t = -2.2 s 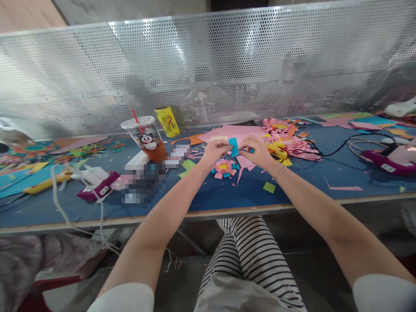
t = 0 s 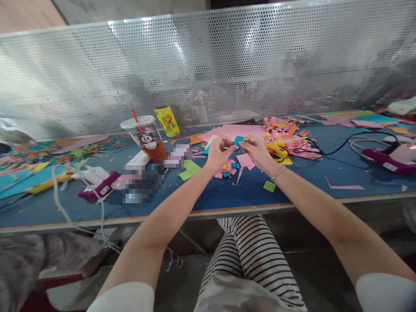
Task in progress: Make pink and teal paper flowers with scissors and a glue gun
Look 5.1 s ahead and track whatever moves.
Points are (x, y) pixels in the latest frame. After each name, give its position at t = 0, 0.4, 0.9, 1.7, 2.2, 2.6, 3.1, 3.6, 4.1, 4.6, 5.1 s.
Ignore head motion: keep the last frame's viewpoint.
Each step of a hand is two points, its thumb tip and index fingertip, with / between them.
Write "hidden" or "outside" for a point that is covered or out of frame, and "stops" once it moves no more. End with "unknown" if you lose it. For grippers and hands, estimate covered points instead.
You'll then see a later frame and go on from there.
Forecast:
yellow glue gun: (278, 145) (278, 145) (270, 146) (257, 127) (258, 127) (291, 125) (309, 133) (309, 141) stops
left hand: (237, 147)/(232, 145) (236, 146)/(232, 146) (235, 147)/(229, 147) (235, 147)/(229, 149) (234, 146)/(228, 148) (233, 143)/(227, 145) (233, 143)/(228, 145) (235, 144)/(232, 145) (236, 145)/(230, 146) (231, 156)/(230, 149) (224, 168)/(228, 161)
right hand: (239, 143)/(242, 144) (240, 143)/(241, 144) (265, 152)/(270, 152) (259, 136)/(263, 127) (261, 136)/(264, 127) (284, 133)/(295, 129) (312, 139)/(312, 138) (277, 129)/(274, 129) (238, 145)/(244, 144) (240, 145)/(249, 142) (243, 146)/(247, 141)

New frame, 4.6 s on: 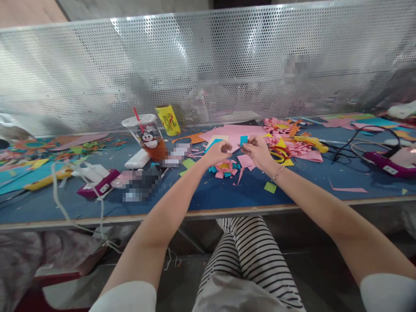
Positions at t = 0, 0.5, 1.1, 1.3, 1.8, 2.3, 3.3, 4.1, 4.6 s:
folded teal paper strip: (244, 140) (243, 142) (266, 134) (262, 134) (253, 139) (244, 144) (240, 147) stops
pink and teal paper flower: (224, 168) (225, 172) (230, 147) (228, 141) stops
left hand: (232, 156)/(232, 149) (225, 168)/(229, 162) (227, 149)/(225, 134) (226, 141)/(221, 129) (228, 140)/(222, 135) (226, 139)/(221, 139) stops
right hand: (242, 145)/(250, 142) (245, 146)/(249, 141) (263, 135)/(270, 133) (261, 137)/(266, 134) (252, 141)/(257, 138) (244, 145)/(248, 142) (243, 147)/(243, 143) stops

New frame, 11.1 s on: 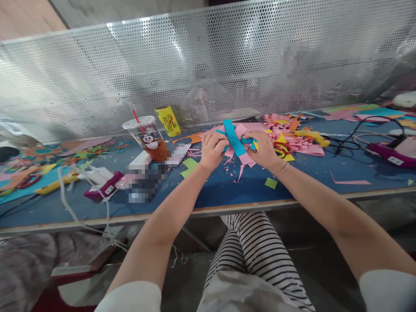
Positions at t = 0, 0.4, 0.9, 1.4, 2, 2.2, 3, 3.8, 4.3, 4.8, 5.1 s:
left hand: (226, 143)/(227, 146) (227, 143)/(228, 147) (229, 147)/(229, 152) (232, 147)/(238, 145) (231, 147)/(240, 146) (227, 145)/(237, 140) (231, 143)/(227, 132) stops

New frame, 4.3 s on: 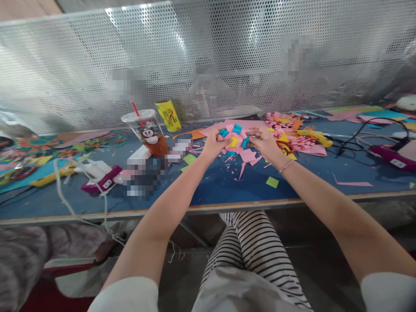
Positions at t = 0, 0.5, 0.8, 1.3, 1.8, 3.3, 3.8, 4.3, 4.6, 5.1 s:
pink and teal paper flower: (234, 140) (236, 139) (237, 139) (236, 137) (236, 135) (229, 155) stops
yellow glue gun: (315, 136) (315, 136) (315, 136) (315, 136) (315, 136) (318, 116) (271, 124) (246, 141) stops

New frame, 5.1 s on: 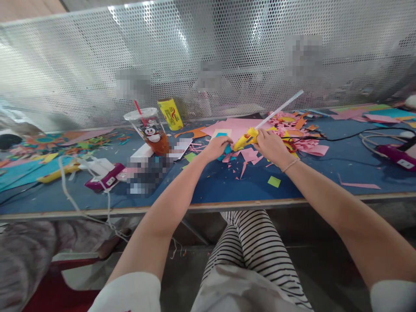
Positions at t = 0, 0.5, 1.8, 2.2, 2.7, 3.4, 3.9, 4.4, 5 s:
yellow glue gun: (247, 140) (247, 139) (255, 136) (260, 132) (261, 130) (266, 124) (302, 117) (310, 126) (320, 136)
left hand: (227, 143)/(233, 145) (227, 143)/(233, 145) (236, 153)/(238, 146) (230, 158)/(234, 159) (231, 159)/(233, 161) (230, 159)/(232, 160) (232, 158)/(234, 161) (226, 158)/(235, 150) (227, 148)/(229, 149)
right hand: (254, 143)/(255, 135) (256, 143)/(256, 136) (255, 141)/(261, 129) (258, 138)/(265, 123) (257, 137)/(265, 124) (263, 134)/(273, 118) (305, 128)/(306, 121) unknown

